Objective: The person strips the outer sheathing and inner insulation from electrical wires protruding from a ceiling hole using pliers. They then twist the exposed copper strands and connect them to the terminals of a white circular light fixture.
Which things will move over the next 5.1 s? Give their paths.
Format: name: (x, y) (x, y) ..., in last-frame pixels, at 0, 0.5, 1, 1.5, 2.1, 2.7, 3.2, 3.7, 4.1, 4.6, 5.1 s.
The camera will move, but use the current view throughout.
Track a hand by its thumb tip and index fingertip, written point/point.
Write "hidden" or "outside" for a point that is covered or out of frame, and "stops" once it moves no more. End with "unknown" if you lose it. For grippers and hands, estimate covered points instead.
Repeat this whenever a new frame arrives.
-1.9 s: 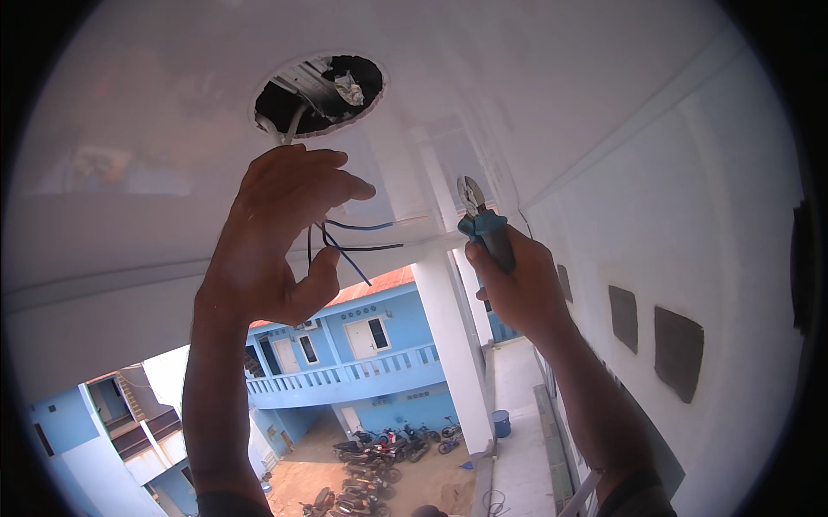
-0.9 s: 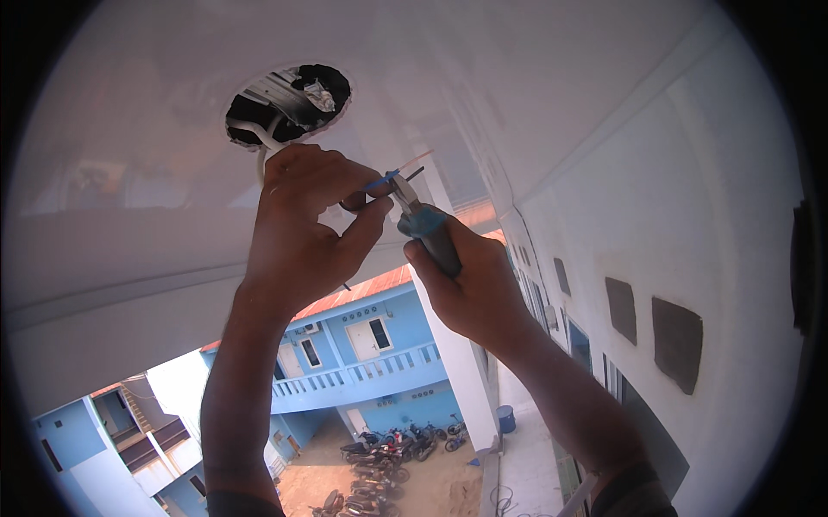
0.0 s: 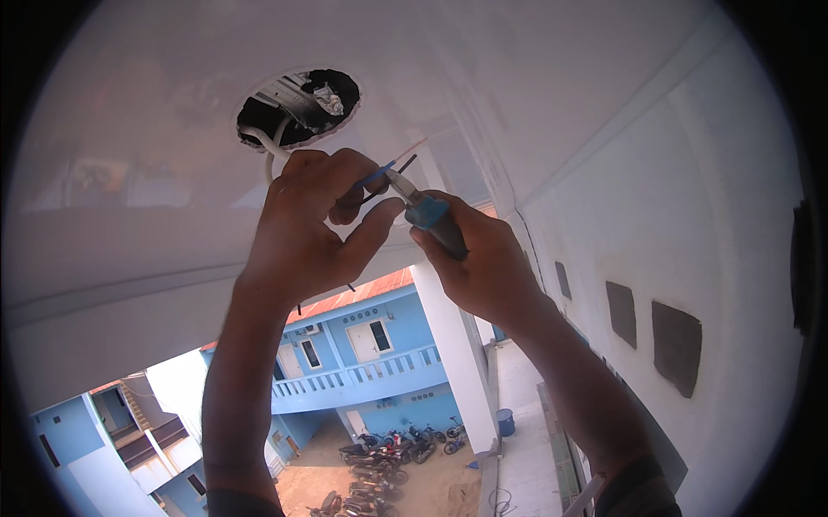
teal-handled cutting pliers: (428, 212) (435, 208) (463, 198) (393, 261) (472, 200) (418, 229) (412, 224) (410, 221) (419, 232) (415, 224) (417, 234)
white cables with blue and black wires: (339, 196) (340, 196) (318, 186) (295, 217) (333, 180) (331, 174) (325, 174) (316, 172) (322, 180) (309, 179) (295, 169)
left hand: (388, 200)/(373, 197) (404, 203)/(352, 205) (397, 197)/(337, 194) (322, 263)/(322, 253) (375, 221)/(381, 203) (387, 197)/(386, 188) (373, 195)/(376, 188) (367, 195)/(367, 188) (378, 216)/(371, 203) (383, 217)/(352, 216) (342, 209)/(339, 200)
right hand: (420, 237)/(427, 214) (427, 238)/(435, 224) (435, 226)/(440, 226) (346, 295)/(363, 282) (425, 230)/(430, 214) (412, 260)/(419, 223) (405, 247)/(418, 201) (408, 241)/(417, 214) (417, 255)/(424, 238) (414, 248)/(422, 222) (373, 261)/(379, 253)

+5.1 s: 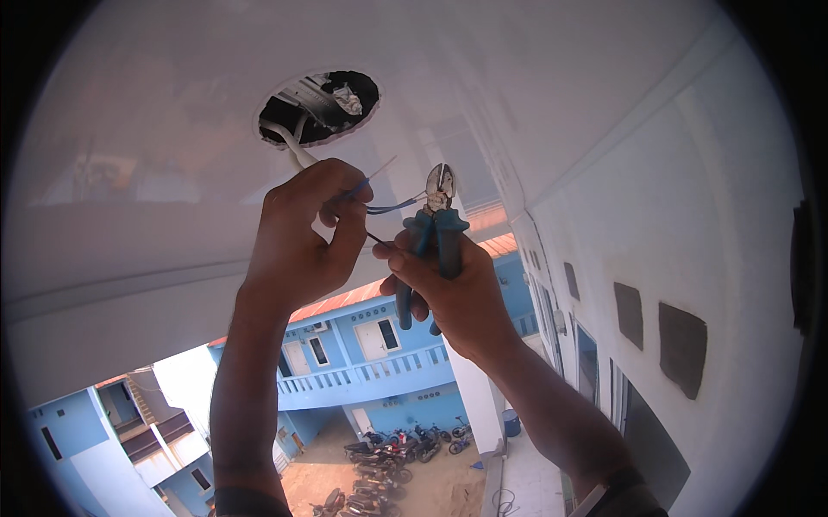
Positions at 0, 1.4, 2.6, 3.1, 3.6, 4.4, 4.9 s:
teal-handled cutting pliers: (435, 233) (405, 196) (413, 202) (469, 183) (610, 464) outside outside
white cables with blue and black wires: (317, 168) (311, 161) (308, 171) (315, 185) hidden hidden hidden
left hand: (363, 207)/(360, 198) (365, 168)/(360, 163) (389, 193)/(353, 184) (376, 194)/(331, 165) unknown
right hand: (392, 258)/(398, 250) (404, 226)/(415, 179) (416, 229)/(426, 194) (444, 214)/(453, 204) (598, 469)/(595, 468) outside outside

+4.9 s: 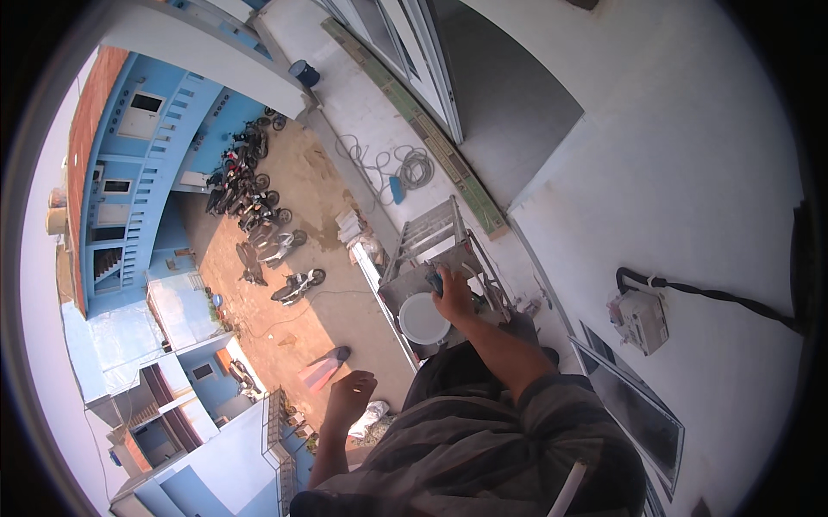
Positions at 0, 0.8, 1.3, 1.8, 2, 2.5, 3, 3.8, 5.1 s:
teal-handled cutting pliers: (436, 280) (450, 312) (464, 312) hidden hidden hidden hidden hidden hidden
left hand: (374, 382)/(371, 377) (379, 380)/(375, 375) (386, 370)/(383, 363) (264, 299)/(262, 285) (85, 339)/(80, 325) unknown
right hand: (435, 293)/(441, 270) (452, 326)/(457, 308) (475, 312)/(483, 300) (460, 245)/(466, 234) (429, 205)/(437, 197) unknown

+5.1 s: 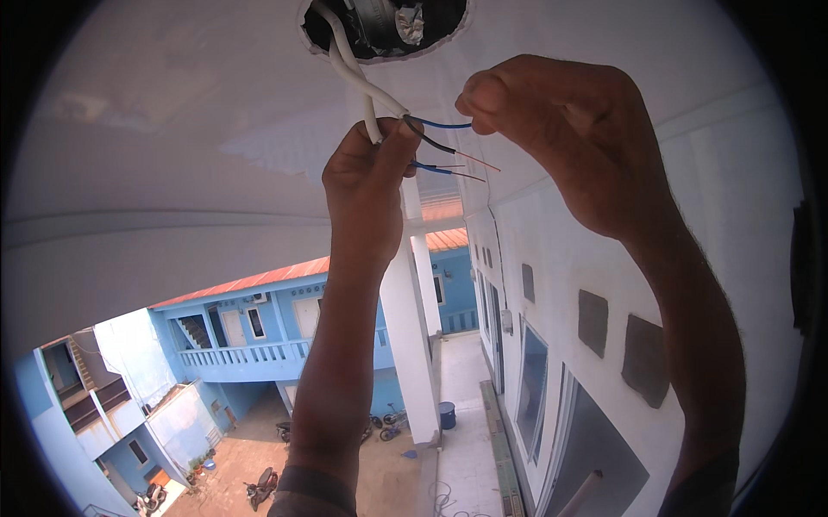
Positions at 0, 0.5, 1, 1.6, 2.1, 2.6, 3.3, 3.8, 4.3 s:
white cables with blue and black wires: (395, 119) (372, 125) (381, 120) (373, 110) (377, 124) (392, 123) (394, 116) hidden hidden
left hand: (404, 126)/(412, 132) (400, 139)/(399, 138) (399, 137)/(397, 139) (362, 130)/(388, 139) (394, 171)/(396, 157) (410, 155)/(405, 149) (412, 152)/(407, 139) (311, 381)/(309, 356) outside
right hand: (468, 134)/(473, 130) (381, 133)/(401, 136) (411, 151)/(434, 133) (404, 130)/(434, 119) (469, 181)/(474, 153) (467, 146)/(474, 146) (581, 174)/(568, 185) (578, 512)/(577, 515) outside

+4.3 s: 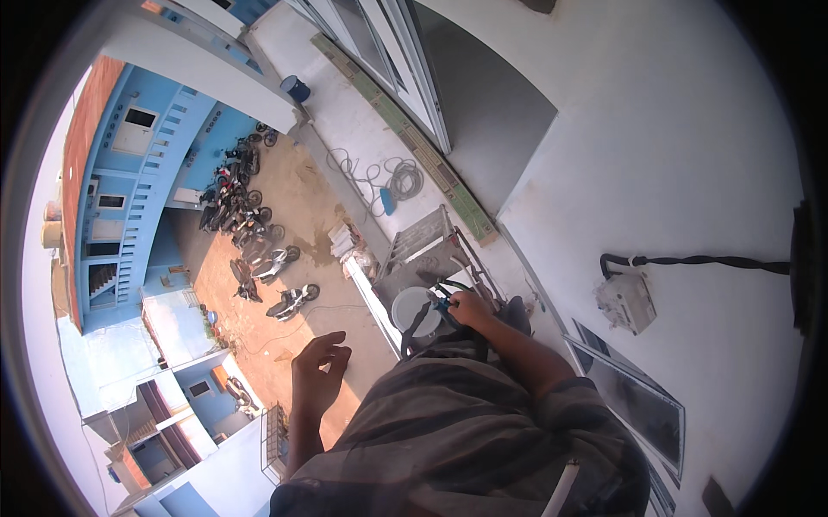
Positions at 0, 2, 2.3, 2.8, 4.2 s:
white round light fixture: (415, 311) (391, 299) (388, 311) (386, 327) (383, 319)
left hand: (344, 352)/(341, 336) (376, 302)/(374, 297) (380, 293)/(379, 286) (399, 309)/(394, 292) (379, 283)/(379, 269)
right hand: (447, 311)/(452, 305) (408, 275)/(408, 255) (400, 265)/(398, 254) (399, 278)/(402, 272) (385, 276)/(395, 270)

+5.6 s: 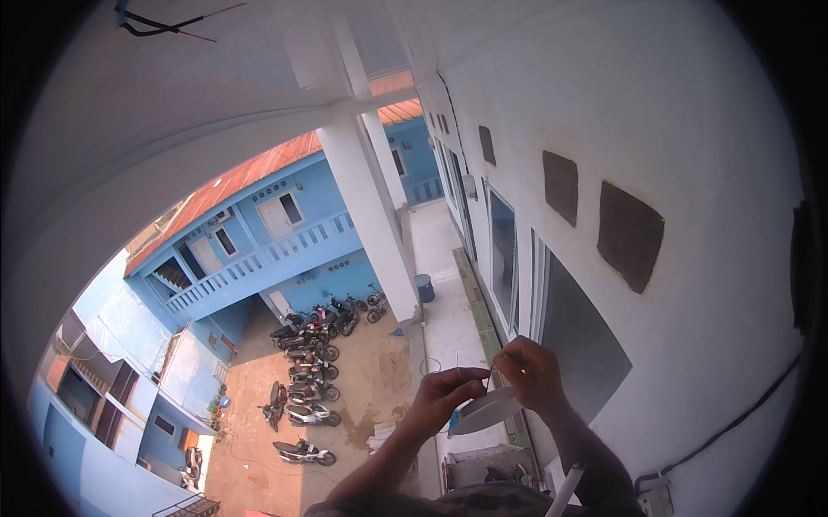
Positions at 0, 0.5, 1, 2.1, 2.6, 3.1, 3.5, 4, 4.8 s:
white cables with blue and black wires: (123, 13) (123, 13) (123, 13) outside hidden (124, 2) (128, 1) outside hidden
white round light fixture: (485, 411) (409, 353) (183, 219) (170, 148) (189, 118) (195, 116) (212, 118) (261, 124) (268, 100)
left hand: (474, 385)/(483, 376) (396, 284)/(409, 272) (164, 134)/(158, 114) (180, 92)/(166, 45) (196, 69)/(184, 13) (177, 52)/(164, 21) (203, 61)/outside (217, 34)/(207, 4) outside
right hand: (499, 361)/(499, 363) (420, 244)/(421, 243) (264, 57)/(263, 51) outside outside (240, 13)/outside outside/(249, 9) outside outside

